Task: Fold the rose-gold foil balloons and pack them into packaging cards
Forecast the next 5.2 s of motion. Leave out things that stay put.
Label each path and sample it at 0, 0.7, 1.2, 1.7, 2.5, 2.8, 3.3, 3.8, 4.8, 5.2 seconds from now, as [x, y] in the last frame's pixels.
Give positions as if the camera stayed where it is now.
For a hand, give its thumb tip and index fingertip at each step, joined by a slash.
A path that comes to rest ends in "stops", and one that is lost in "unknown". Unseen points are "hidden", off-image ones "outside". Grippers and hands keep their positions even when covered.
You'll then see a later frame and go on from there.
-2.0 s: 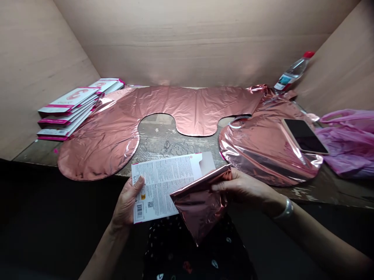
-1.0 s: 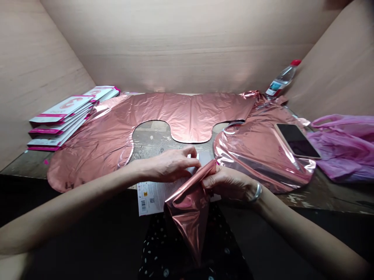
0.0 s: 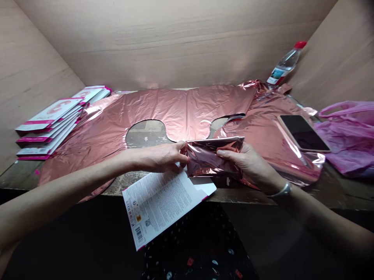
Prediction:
white packaging card: [165, 202] [164, 207] [168, 206] [169, 204] [172, 200] [175, 197] [180, 231] [173, 209] [159, 171] [166, 172]
folded rose-gold foil balloon: [212, 159] [216, 173] [216, 178] [211, 172] [200, 165] [186, 154] [184, 185] hidden hidden hidden
left hand: [177, 167]/[191, 169] [176, 168]/[188, 173] [183, 170]/[192, 177] [184, 167]/[192, 171] [183, 160]/[187, 162] [176, 158]/[175, 159] [176, 187]/[170, 189] [166, 186]/[160, 196] [189, 211]/[185, 164] [171, 196]/[184, 180]
right hand: [216, 153]/[214, 147] [218, 168]/[209, 165] [220, 170]/[212, 168] [213, 162]/[208, 163] [195, 156]/[193, 164] [196, 165]/[192, 155] [191, 193]/[191, 186] [187, 191]/[195, 191] [189, 167]/[193, 173] [188, 168]/[179, 153]

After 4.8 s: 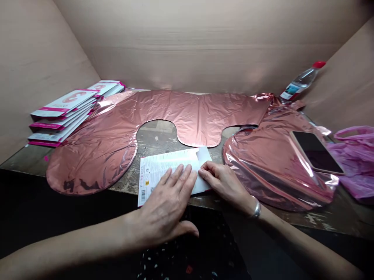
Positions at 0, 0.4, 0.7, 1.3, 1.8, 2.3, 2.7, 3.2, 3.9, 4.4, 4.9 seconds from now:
white packaging card: [169, 173] [176, 175] [173, 166] [170, 164] [168, 165] [166, 164] [166, 164] [165, 165] [168, 162] stops
left hand: [198, 218]/[198, 170] [178, 200]/[193, 185] [165, 189]/[178, 180] [181, 197]/[175, 166] [174, 203]/[174, 197] [174, 206]/[176, 199] [174, 206]/[176, 199] [158, 196]/[153, 183] [169, 142]/[162, 133] [169, 142]/[161, 136] [174, 148]/[166, 136]
right hand: [200, 173]/[203, 179] [199, 173]/[191, 158] [193, 184]/[188, 164] [193, 183]/[188, 167] [176, 182]/[178, 169] [176, 171]/[174, 168] [185, 163]/[187, 165] [178, 207]/[171, 181] [175, 206]/[171, 174] [168, 205]/[166, 176] [167, 204]/[165, 177]

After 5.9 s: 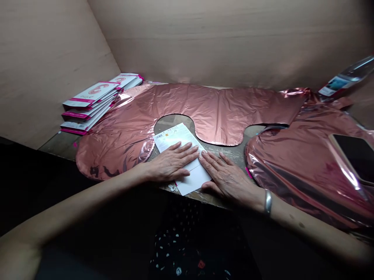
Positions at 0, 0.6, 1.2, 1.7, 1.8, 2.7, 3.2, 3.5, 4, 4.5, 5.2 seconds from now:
white packaging card: [182, 156] [177, 155] [174, 154] [176, 155] [176, 155] [185, 156] stops
left hand: [190, 175]/[197, 154] [179, 209]/[182, 176] [178, 210]/[180, 179] [179, 204]/[181, 179] [180, 199]/[182, 179] [215, 206]/[211, 181] [216, 206]/[210, 180] [214, 203]/[210, 181] [217, 204]/[210, 181] [216, 204]/[210, 181] [210, 199]/[208, 183]
right hand: [201, 186]/[199, 158] [192, 168]/[194, 167] [187, 167]/[190, 166] [192, 165]/[191, 164] [195, 163]/[193, 163] [207, 167]/[208, 166] [208, 170]/[211, 170] [211, 165]/[211, 166] [210, 171]/[212, 175] [207, 170]/[211, 173] [214, 179]/[209, 173]

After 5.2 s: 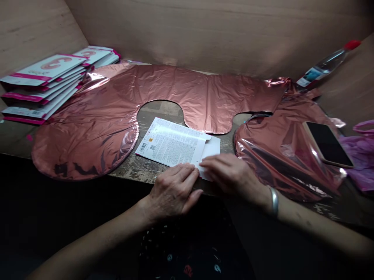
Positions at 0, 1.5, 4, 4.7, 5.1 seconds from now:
white packaging card: [176, 146] [184, 146] [192, 142] [180, 146] [176, 146]
white adhesive backing strip: hidden hidden outside [365, 209] [365, 209]
left hand: [202, 189]/[199, 174] [194, 157]/[191, 160] [363, 219]/[345, 213] [237, 169]/[217, 132] [215, 171]/[208, 146]
right hand: [206, 169]/[201, 163] [207, 183]/[198, 170] unknown

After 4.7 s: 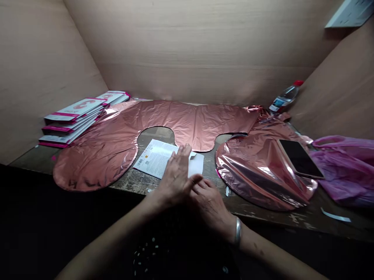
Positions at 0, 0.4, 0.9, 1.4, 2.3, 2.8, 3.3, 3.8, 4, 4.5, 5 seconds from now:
white packaging card: [165, 161] [165, 162] [168, 171] [168, 174] stops
left hand: [207, 178]/[194, 149] [197, 182]/[193, 162] [174, 215]/[193, 178] [162, 218]/[169, 182] [159, 203]/[166, 189] [159, 204]/[165, 190] [163, 216]/[166, 190] [163, 214]/[165, 191] [162, 209]/[166, 191] [163, 212]/[166, 192] [161, 208]/[166, 192]

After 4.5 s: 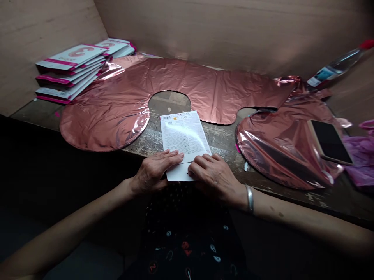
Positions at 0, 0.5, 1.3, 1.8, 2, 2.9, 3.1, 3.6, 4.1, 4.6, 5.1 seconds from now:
left hand: [180, 178]/[184, 160] [177, 174]/[185, 160] [177, 173]/[184, 161] [181, 192]/[183, 162] [176, 172]/[183, 162] [175, 166]/[182, 164] [174, 166]/[182, 164] [170, 163]/[183, 162] [173, 164]/[182, 162] [171, 165]/[181, 162] [166, 168]/[175, 162]
right hand: [192, 175]/[193, 174] [195, 174]/[193, 174] [196, 171]/[196, 171] [182, 176]/[193, 172] [190, 170]/[191, 171] [188, 182]/[184, 188] [185, 189]/[180, 197] [259, 175]/[254, 160] [220, 181]/[216, 154] [209, 184]/[200, 155] [209, 180]/[200, 159]

